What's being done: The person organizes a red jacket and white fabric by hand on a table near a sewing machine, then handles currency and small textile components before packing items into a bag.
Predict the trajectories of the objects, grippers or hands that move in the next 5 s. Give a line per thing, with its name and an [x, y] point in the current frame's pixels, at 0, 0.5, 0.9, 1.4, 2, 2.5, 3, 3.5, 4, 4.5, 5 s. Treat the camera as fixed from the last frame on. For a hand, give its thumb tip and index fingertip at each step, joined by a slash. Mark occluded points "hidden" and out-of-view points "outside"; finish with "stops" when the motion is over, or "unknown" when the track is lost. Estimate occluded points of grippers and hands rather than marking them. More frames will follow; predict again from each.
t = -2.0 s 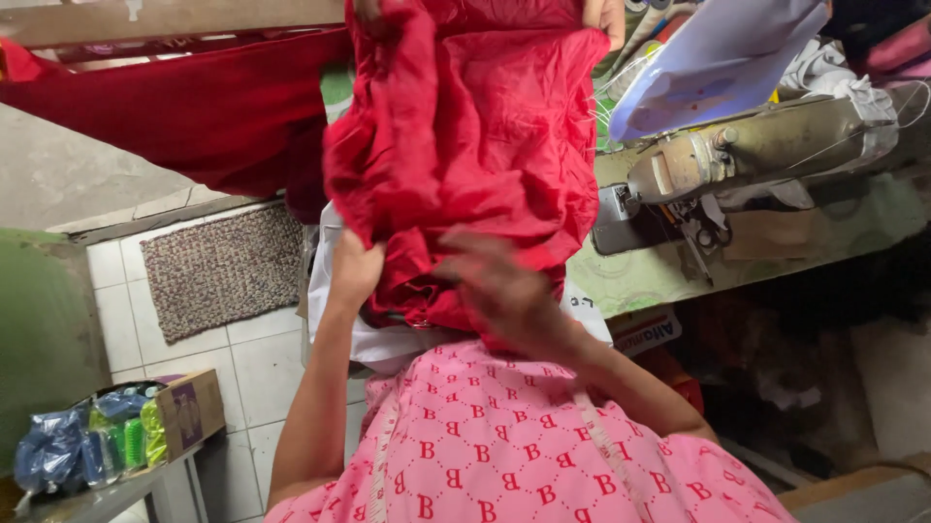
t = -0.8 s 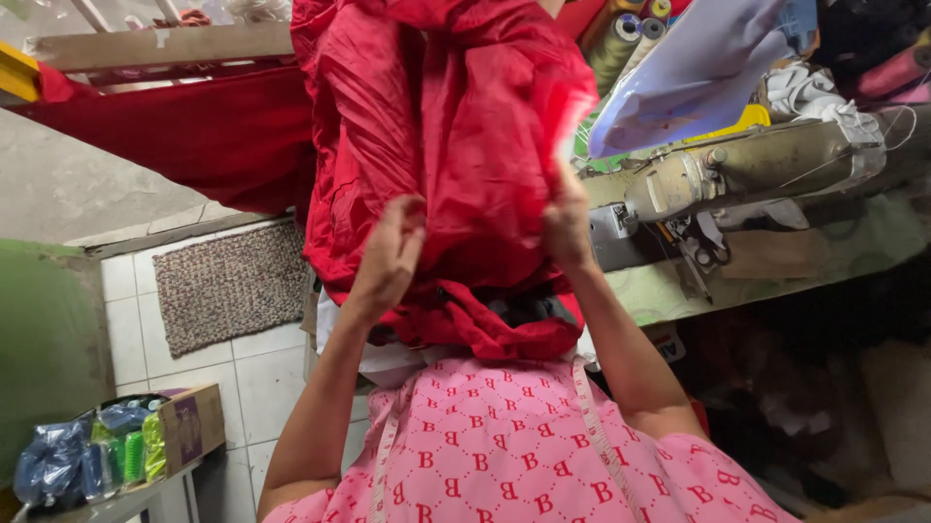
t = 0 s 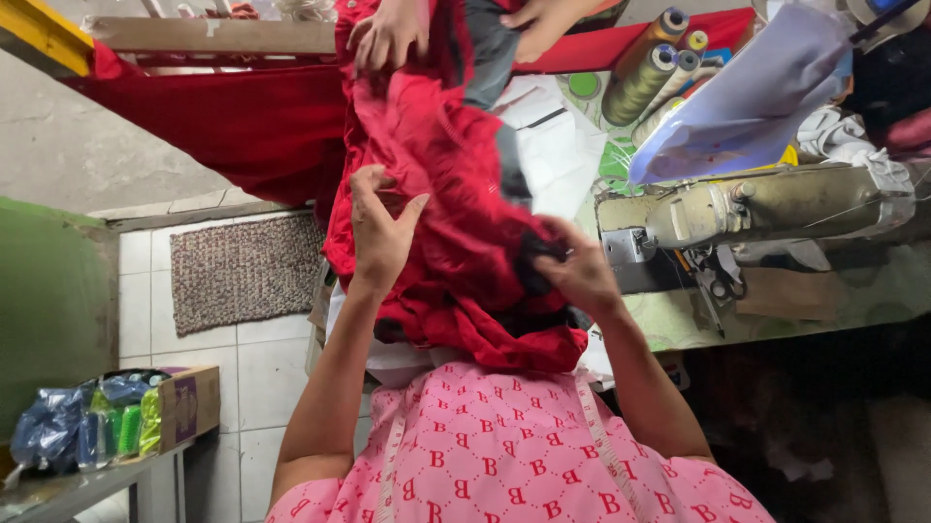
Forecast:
red and grey jacket: [444, 189] [443, 169] [442, 197] [449, 193] [450, 192] [453, 194] [454, 188] [455, 189] [456, 187] [450, 191] [500, 187]
left hand: [425, 194]/[385, 167] [422, 215]/[408, 205] [408, 234]/[405, 232] [450, 252]/[414, 208] [510, 290]/[496, 245] [473, 271]/[437, 226] [495, 239]/[476, 220] [499, 242]/[471, 223] [494, 236]/[478, 222] [559, 290]/[537, 244] [520, 336]/[531, 308]
right hand: [522, 260]/[525, 220] [428, 342]/[411, 292] [522, 243]/[528, 220] [579, 261]/[569, 240] [506, 259]/[504, 222] [513, 267]/[508, 235] [512, 266]/[508, 235] [518, 259]/[508, 231] [520, 256]/[503, 236] [550, 239]/[542, 211] [594, 246]/[598, 236]

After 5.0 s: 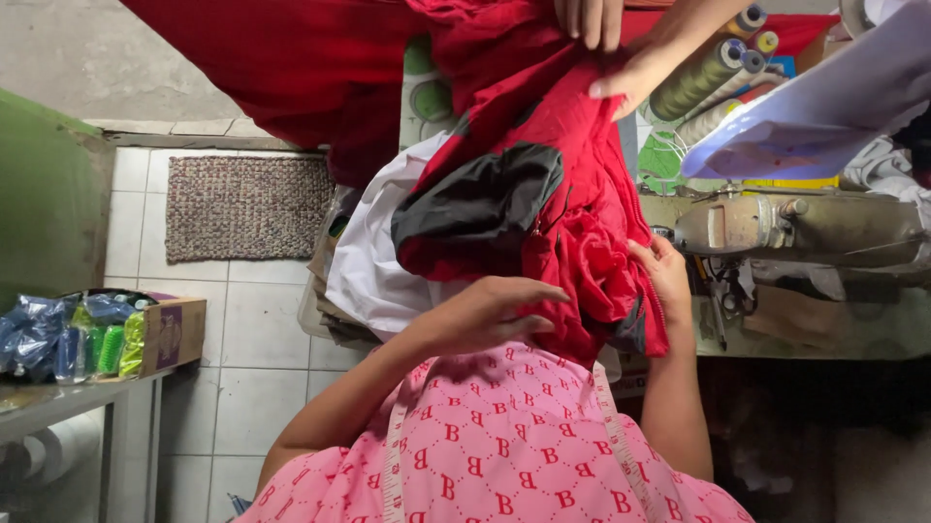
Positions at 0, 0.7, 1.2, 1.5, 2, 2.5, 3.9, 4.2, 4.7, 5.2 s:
red and grey jacket: [538, 167] [567, 166] [574, 153] [572, 147] [557, 154] [564, 157] [575, 122] stops
left hand: [550, 324]/[566, 298] [457, 237]/[426, 187] [441, 246]/[464, 224] [458, 243]/[479, 236] [436, 248]/[448, 244] [524, 180]/[523, 169] [594, 156]/[586, 151] [586, 162]/[581, 161] [584, 164]/[582, 169] [583, 168]/[579, 172]
right hand: [625, 244]/[630, 234] [638, 267]/[652, 245] [672, 251]/[676, 233] [598, 211]/[633, 164] [625, 213]/[632, 200] [636, 226]/[634, 211] [599, 157]/[594, 153] [595, 160]/[592, 159] [592, 165]/[589, 166] [595, 168]/[596, 165]

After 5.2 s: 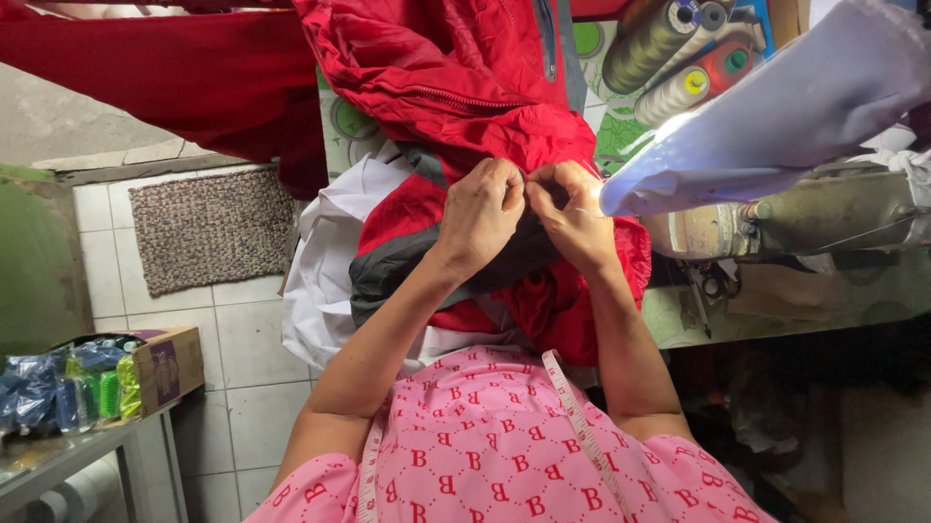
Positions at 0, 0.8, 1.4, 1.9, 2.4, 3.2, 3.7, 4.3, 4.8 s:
red and grey jacket: [495, 138] [491, 138] [487, 151] [480, 158] [494, 180] [494, 206] [479, 227] [481, 217] [490, 225]
white printed tote bag: [332, 276] [332, 276] [332, 276] [332, 276] [332, 276] [332, 276] [332, 276] [332, 276] [400, 337]
left hand: [515, 186]/[511, 192] [521, 186]/[520, 185] [508, 236]/[515, 215] [502, 253]/[497, 217] [515, 276]/[506, 234] [416, 290]/[364, 238] [411, 303]/[403, 266] [406, 317]/[376, 270] [411, 282]/[388, 239]
right hand: [528, 185]/[529, 180] [528, 185]/[530, 182] [570, 154]/[601, 116] [590, 157]/[596, 139] [579, 210]/[579, 183] [815, 499]/[797, 437] unknown

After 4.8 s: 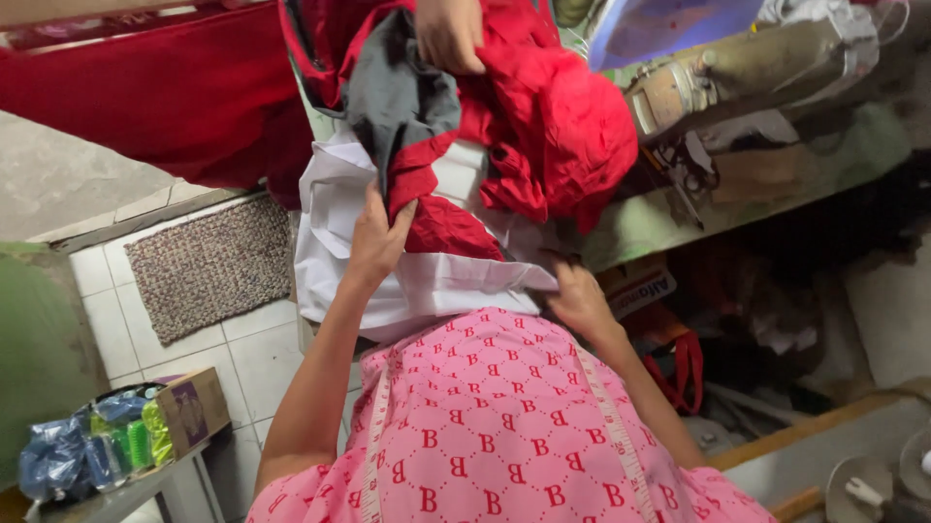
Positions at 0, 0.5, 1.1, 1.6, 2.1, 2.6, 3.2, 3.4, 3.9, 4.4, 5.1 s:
red and grey jacket: [473, 109] [442, 119] stops
white printed tote bag: [415, 283] [454, 254] [453, 229] [444, 243] [441, 241] [428, 249] [437, 249] [437, 246] [430, 260] [431, 264] [400, 274]
small beige paper tag: hidden [560, 242] [560, 242] [560, 242] [560, 242] [560, 242] [560, 242] [543, 196] [542, 206] [556, 225] [537, 270]
left hand: [414, 204]/[384, 176] [394, 217]/[378, 224] [357, 143]/[350, 141] [525, 254]/[540, 218] [511, 250]/[515, 226] [513, 195]/[509, 158] [533, 196]/[526, 177] [522, 186]/[515, 171] [521, 211]/[518, 184] [527, 221]/[524, 194] [519, 230]/[515, 194]
right hand: [534, 298]/[545, 257] [587, 226]/[577, 209] [586, 187]/[587, 185] [568, 173]/[565, 178] [551, 171]/[547, 169] [543, 175]/[539, 170] [548, 165]/[549, 155] [569, 155]/[578, 136] [536, 207]/[539, 198] [533, 218]/[539, 213] [534, 229]/[536, 223]

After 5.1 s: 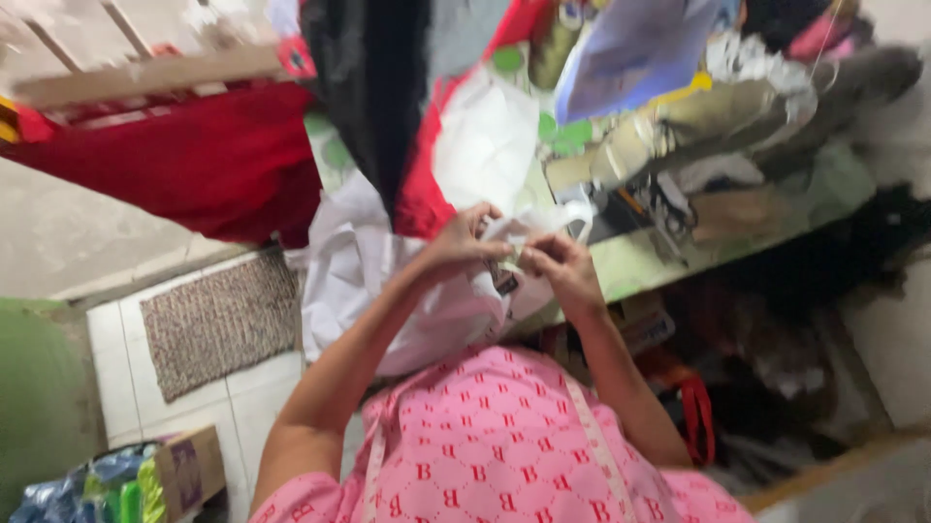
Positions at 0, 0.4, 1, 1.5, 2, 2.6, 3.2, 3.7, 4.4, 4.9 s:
white printed tote bag: [400, 298] [406, 281] [404, 283] [398, 286] [414, 290] [442, 271] [495, 262] [489, 274] stops
small beige paper tag: [511, 259] [507, 259] [494, 253] [492, 242] [525, 263] [695, 279] outside outside outside outside
left hand: [509, 252]/[505, 221] [516, 254]/[512, 217] [498, 249]/[496, 217] [496, 246]/[489, 211] [503, 258]/[507, 226] [467, 208]/[468, 200] [514, 243]/[505, 200] [562, 310]/[566, 296] [671, 366]/[671, 348] [685, 424]/[683, 410]
right hand: [522, 250]/[524, 246] [518, 248]/[522, 242] [514, 244]/[518, 237] [512, 235]/[515, 231] [530, 256]/[535, 251] [676, 274]/[683, 273] outside outside outside outside

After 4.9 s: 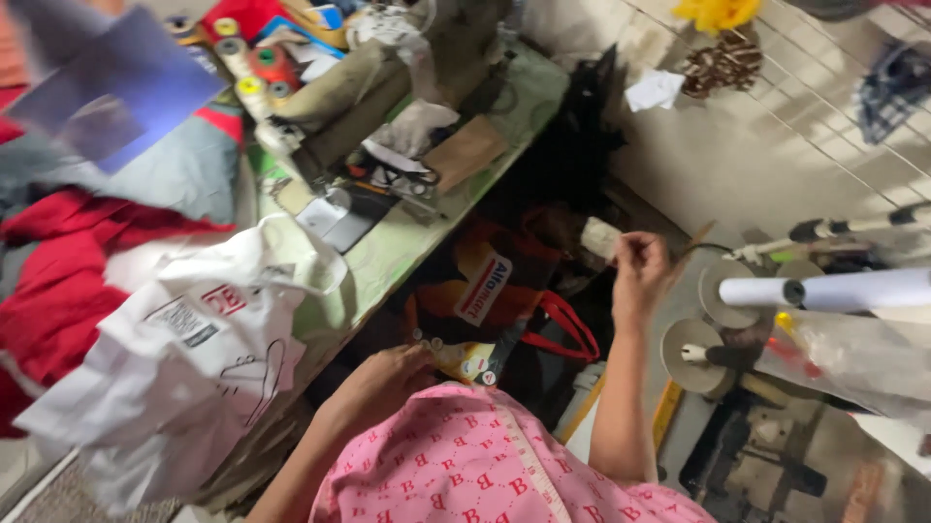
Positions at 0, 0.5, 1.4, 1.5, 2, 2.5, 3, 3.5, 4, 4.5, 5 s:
small beige paper tag: [601, 238] [449, 305] [353, 284] [349, 278] [352, 268] [363, 260] [507, 142] [662, 103] [674, 99] [690, 79] [683, 83]
left hand: [435, 373]/[435, 359] [439, 310]/[432, 287] [342, 281]/[340, 278] [338, 271]/[337, 268] [344, 264]/[341, 265] [359, 252]/[359, 254] [505, 145]/[501, 138] [653, 98]/[661, 88] [673, 85]/[680, 82] [677, 77]/[689, 70] [684, 71]/[688, 70]
right hand: [621, 235]/[625, 237] [452, 294]/[459, 292] [397, 228]/[400, 225] [400, 224]/[403, 221] [447, 70]/[447, 74] [439, 52]/[442, 62] [515, 133]/[516, 123] [668, 105]/[666, 107] [685, 88]/[683, 91] [697, 68]/[694, 68] [694, 70]/[692, 75]

